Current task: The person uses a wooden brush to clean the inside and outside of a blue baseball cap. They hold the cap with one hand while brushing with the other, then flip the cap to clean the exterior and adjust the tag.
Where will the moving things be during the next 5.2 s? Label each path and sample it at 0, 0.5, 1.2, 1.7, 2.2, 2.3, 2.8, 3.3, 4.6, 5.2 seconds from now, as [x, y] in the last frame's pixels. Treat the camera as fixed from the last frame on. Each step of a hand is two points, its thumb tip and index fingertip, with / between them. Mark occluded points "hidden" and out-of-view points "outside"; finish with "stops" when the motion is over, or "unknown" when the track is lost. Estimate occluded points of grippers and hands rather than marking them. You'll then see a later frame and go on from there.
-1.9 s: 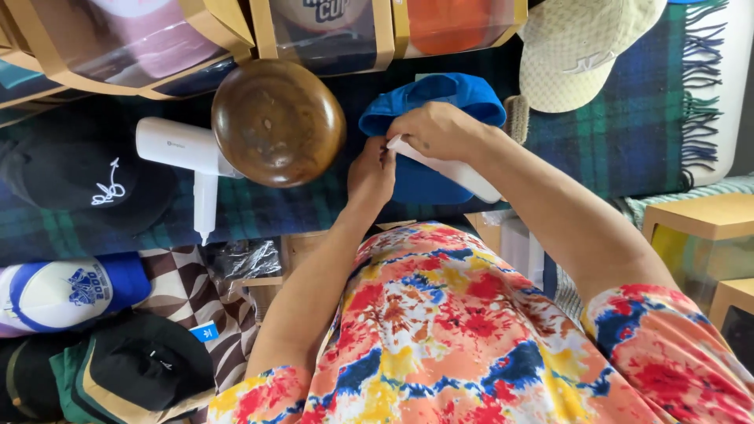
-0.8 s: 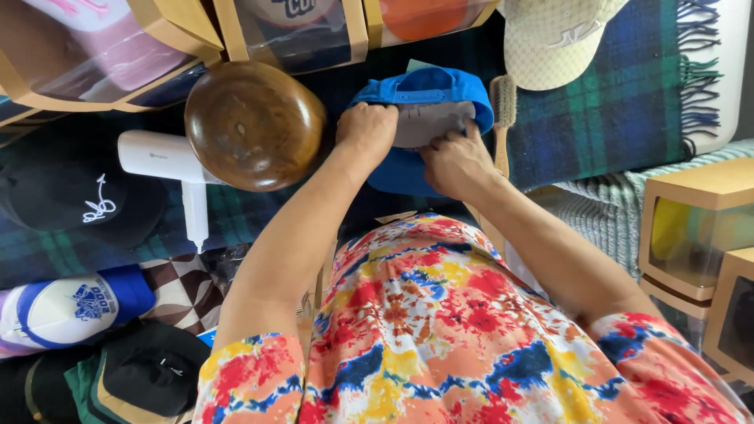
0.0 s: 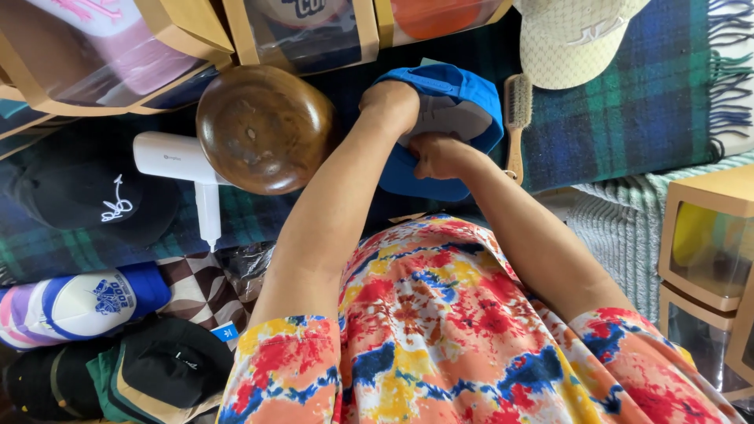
blue baseball cap with hang tag: [436, 127] [434, 139] [441, 140] [437, 138] [439, 140] [440, 142] [440, 146] [441, 147] [363, 273] [273, 163]
white cap shaper insert: [450, 119] [449, 132] [454, 136] [446, 134] [455, 131] [443, 133] [437, 143] [430, 144] hidden hidden
left hand: [402, 125]/[405, 110] [397, 132]/[391, 124] [404, 135]/[396, 131] [395, 145]/[394, 128] [413, 135]/[416, 126] [414, 128]/[417, 128] [409, 151]/[407, 136] [402, 160]/[399, 164] [320, 260]/[301, 218] [159, 110]/[180, 99]
right hand: [416, 176]/[421, 167] [390, 167]/[386, 141] [406, 174]/[393, 160] [410, 179]/[391, 171] [414, 181]/[417, 163] [444, 186]/[449, 165] [450, 174]/[462, 169] [457, 189]/[460, 154] [390, 272]/[342, 214] [277, 68]/[283, 55]

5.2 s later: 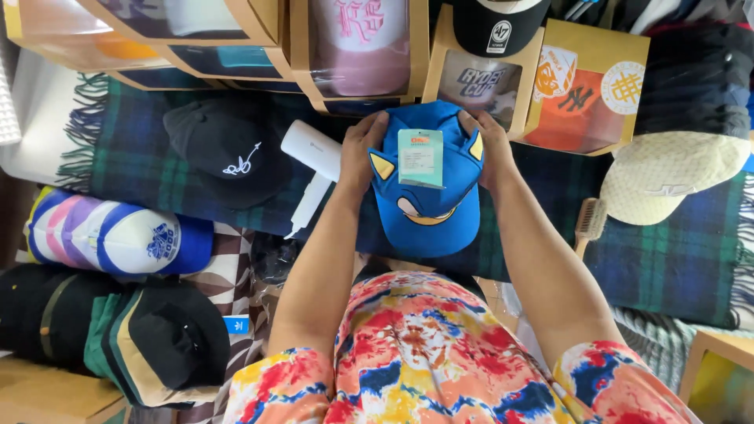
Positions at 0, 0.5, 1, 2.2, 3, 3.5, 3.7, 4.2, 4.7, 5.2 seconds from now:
blue baseball cap with hang tag: [426, 179] [467, 199] [494, 206] [485, 201] [479, 204] [479, 203] [482, 201] [478, 207] [485, 205] [493, 205]
wooden brush: [588, 226] [588, 226] [588, 226] [588, 226] [588, 226] [588, 226] [588, 226] [586, 229] [598, 206] [539, 209]
left hand: [393, 107]/[392, 107] [423, 148]/[424, 144] [434, 213]/[426, 206] [472, 131]/[464, 143] [438, 156]/[432, 159] [421, 180]/[425, 183] [433, 237]/[429, 232] [423, 230]/[407, 214] [501, 217]/[494, 178] [486, 201]/[491, 178]
right hand: [467, 116]/[466, 110] [521, 159]/[508, 154] [529, 221]/[527, 204] [515, 135]/[509, 144] [517, 166]/[515, 162] [525, 178]/[518, 174] [506, 241]/[502, 235] [576, 251]/[601, 257] [590, 235]/[599, 230] [544, 224]/[543, 211]

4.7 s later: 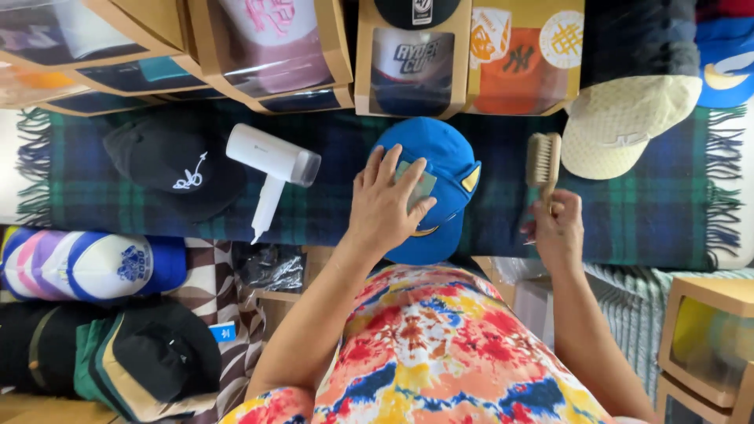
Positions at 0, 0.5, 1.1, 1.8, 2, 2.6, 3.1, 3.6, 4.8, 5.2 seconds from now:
blue baseball cap with hang tag: [424, 188] [430, 187] [424, 180] [421, 170] [424, 167] [424, 162] [432, 151] [432, 159] [424, 166] [424, 166]
wooden brush: [544, 172] [497, 177] [441, 94] [470, 122] [469, 62] [486, 73] [525, 53] outside outside outside
left hand: [435, 199]/[421, 161] [417, 185]/[417, 162] [413, 179]/[413, 157] [410, 177]/[412, 156] [412, 173]/[415, 153] [411, 172]/[414, 151] [447, 170]/[429, 145] [404, 142]/[385, 151] [377, 140]/[353, 155] [373, 141]/[351, 151]
right hand: [540, 202]/[551, 196] [494, 197]/[495, 184] [478, 202]/[472, 176] [492, 201]/[488, 187] [499, 184]/[500, 163] [513, 167]/[511, 158] [512, 184]/[518, 171] [447, 187]/[448, 167] [446, 208]/[451, 208] [437, 184]/[453, 154]

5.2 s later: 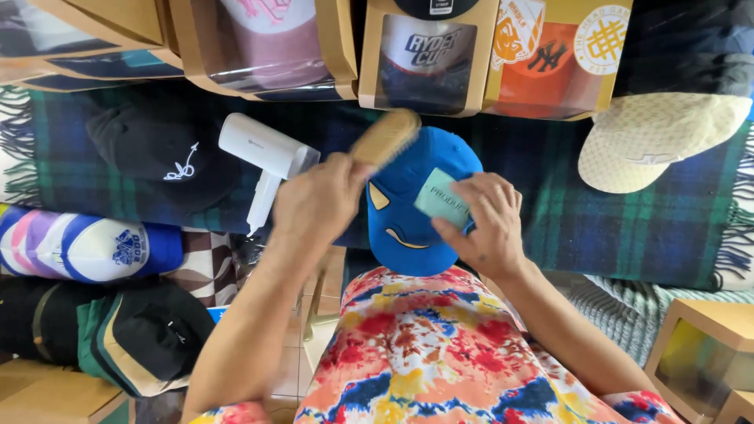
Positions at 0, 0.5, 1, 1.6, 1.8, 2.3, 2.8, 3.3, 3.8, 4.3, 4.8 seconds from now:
blue baseball cap with hang tag: [422, 200] [421, 203] [418, 207] [415, 213] [415, 210] [414, 207] [408, 211] [419, 213] [429, 208] [423, 200] [420, 200]
wooden brush: [379, 146] [340, 175] [344, 188] [379, 169] [351, 214] [427, 189] [371, 170] [348, 167] [432, 175] [488, 148] [471, 129]
left hand: [367, 168]/[343, 174] [323, 179]/[310, 193] [334, 201]/[324, 217] [371, 200]/[358, 208] [347, 230]/[345, 248] [406, 208]/[381, 207] [353, 202]/[340, 211] [332, 192]/[321, 201] [431, 234]/[427, 223] [436, 246]/[425, 215] [430, 243]/[422, 213]
right hand: [435, 218]/[455, 186] [434, 236]/[439, 218] [433, 230]/[444, 218] [432, 231]/[442, 223] [432, 229]/[443, 221] [429, 227]/[444, 215] [426, 223]/[440, 220] [440, 227]/[443, 217] [462, 231]/[461, 185] [517, 162]/[510, 150] [489, 126]/[519, 143]

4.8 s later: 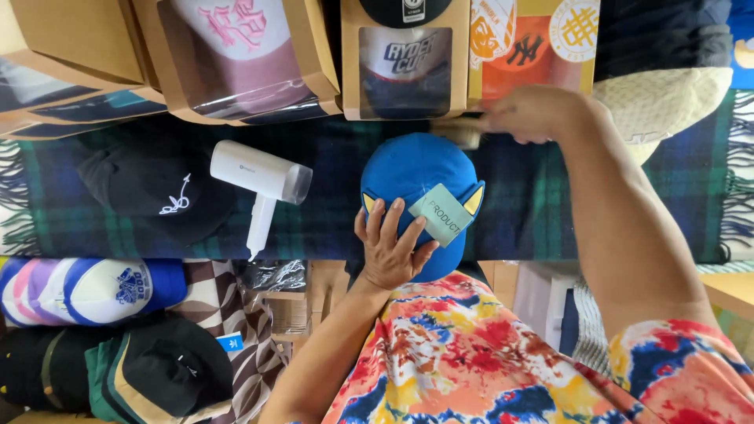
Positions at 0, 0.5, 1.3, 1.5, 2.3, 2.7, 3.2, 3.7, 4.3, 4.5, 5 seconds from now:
wooden brush: [463, 128] [479, 151] [489, 189] [496, 194] [513, 189] [504, 215] [498, 205] [485, 179] [486, 190] [492, 183] [484, 207]
left hand: [434, 246]/[423, 217] [438, 246]/[426, 217] [471, 232]/[455, 199] [424, 187]/[415, 177] [465, 233]/[469, 238] [461, 242]/[463, 242] [458, 244]/[458, 245] [459, 249]/[456, 248] [457, 248]/[453, 245] [457, 248]/[459, 244] [437, 233]/[435, 210]
right hand: [480, 124]/[512, 138] [506, 179]/[498, 165] [497, 223]/[485, 219] [502, 219]/[497, 228] [520, 225]/[509, 222] [505, 247]/[512, 251] [498, 235]/[493, 240] [492, 209]/[491, 214] [492, 204]/[493, 223] [500, 207]/[489, 224] [488, 240]/[495, 245]

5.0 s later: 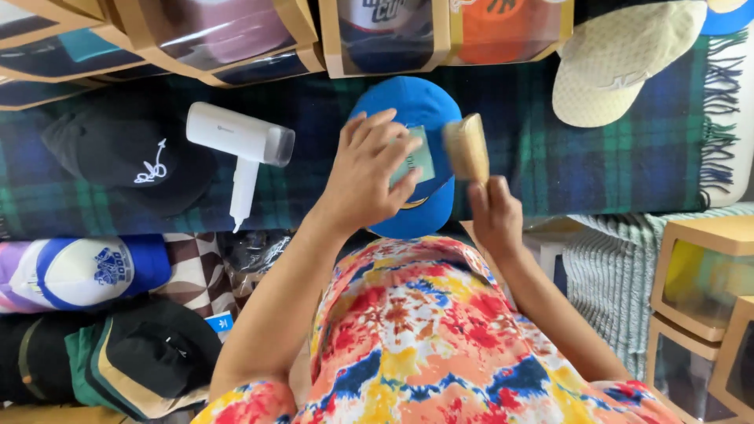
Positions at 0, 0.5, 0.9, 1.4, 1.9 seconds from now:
wooden brush: [470, 155] [465, 148] [446, 178] [331, 135] [309, 159]
left hand: [423, 168]/[420, 142] [384, 94]/[365, 99] [439, 233]/[438, 206] [327, 164]/[330, 170] [301, 181]/[316, 189]
right hand: [475, 188]/[482, 194] [469, 179]/[473, 184] [446, 215]/[464, 212] [448, 168]/[448, 168] [356, 183]/[358, 183]

